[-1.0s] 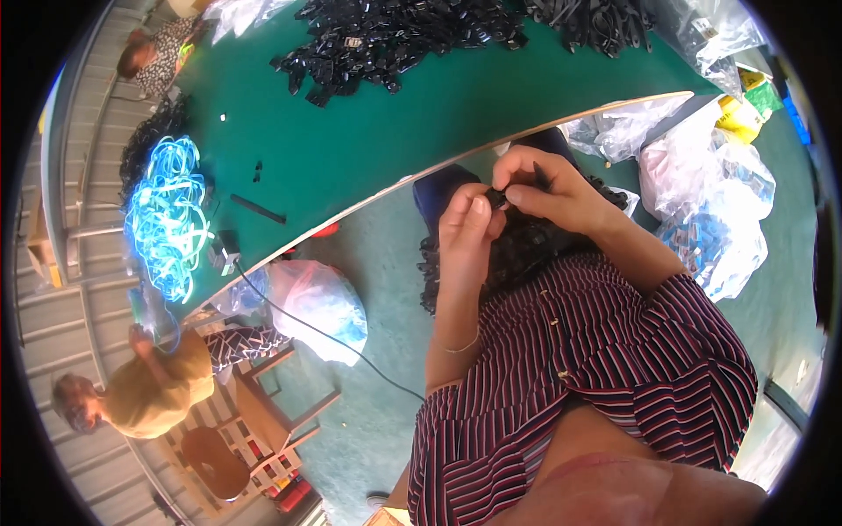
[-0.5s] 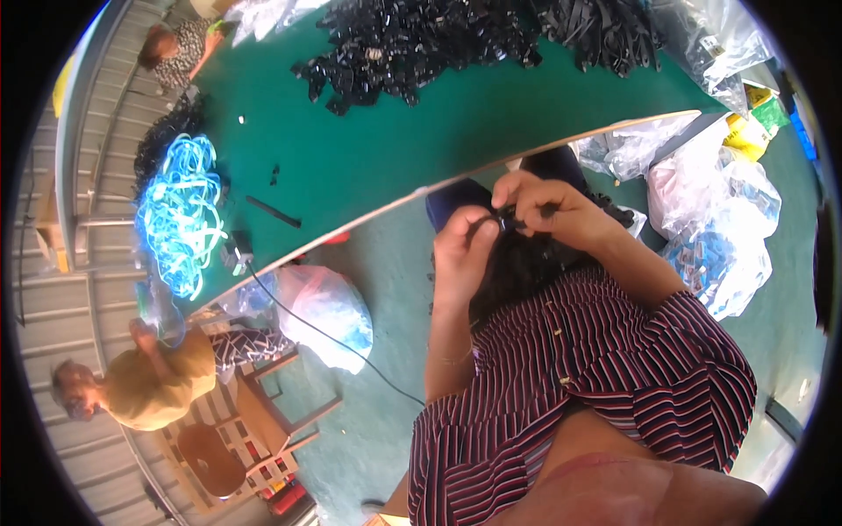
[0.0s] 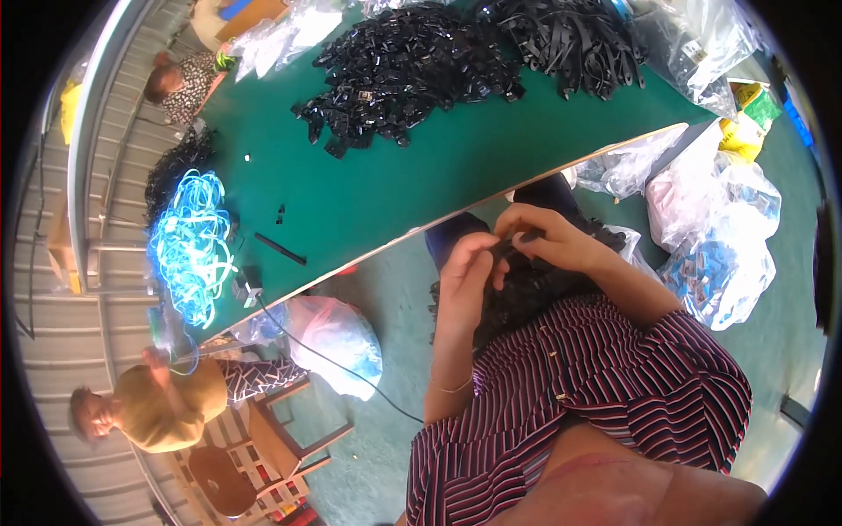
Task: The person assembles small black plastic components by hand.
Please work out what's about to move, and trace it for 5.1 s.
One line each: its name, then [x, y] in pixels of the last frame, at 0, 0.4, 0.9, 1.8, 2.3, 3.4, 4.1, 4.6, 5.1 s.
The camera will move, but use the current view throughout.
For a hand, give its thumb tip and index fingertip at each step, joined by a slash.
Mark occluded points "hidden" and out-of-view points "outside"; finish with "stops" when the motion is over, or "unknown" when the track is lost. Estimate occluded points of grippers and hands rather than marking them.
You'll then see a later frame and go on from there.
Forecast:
small black plastic buckle: [499, 251] [489, 264] [481, 272] [486, 279] [490, 272] [489, 265] [475, 265] [456, 263] [463, 255]
short black strap: [524, 238] [517, 251] [505, 267] [511, 281] [509, 265] [514, 253] [516, 237] [494, 249] [488, 250]
left hand: [488, 252]/[492, 238] [473, 257]/[485, 258] [468, 273]/[472, 278] [483, 275]/[479, 261] [501, 278]/[484, 264] [485, 266]/[494, 267] [454, 276]/[470, 261] [445, 269]/[458, 251] [447, 262]/[469, 262]
right hand: [514, 248]/[509, 244] [505, 264]/[498, 250] [490, 274]/[476, 262] [511, 277]/[488, 270] [501, 268]/[513, 266] [500, 276]/[490, 254] [499, 266]/[484, 248] [492, 246]/[478, 231] [496, 239]/[487, 236]

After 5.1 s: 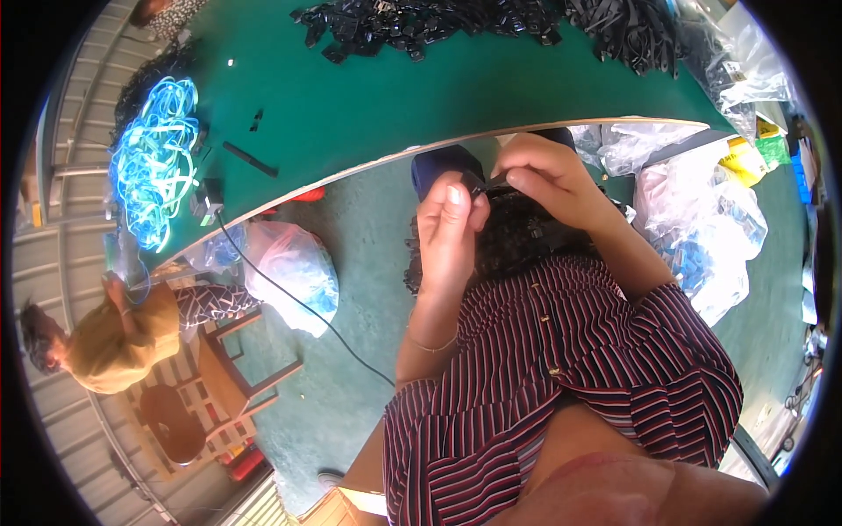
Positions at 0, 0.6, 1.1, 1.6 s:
small black plastic buckle: [474, 184] [486, 196] [483, 208] [467, 202]
short black strap: [500, 185] [508, 200] [507, 211] [489, 191]
left hand: [455, 188]/[478, 194] [464, 193]/[488, 214] [461, 206]/[488, 223] [481, 200]/[479, 199]
right hand: [512, 175]/[502, 170] [504, 183]/[500, 196] [501, 196]/[497, 208] [496, 201]/[501, 189]

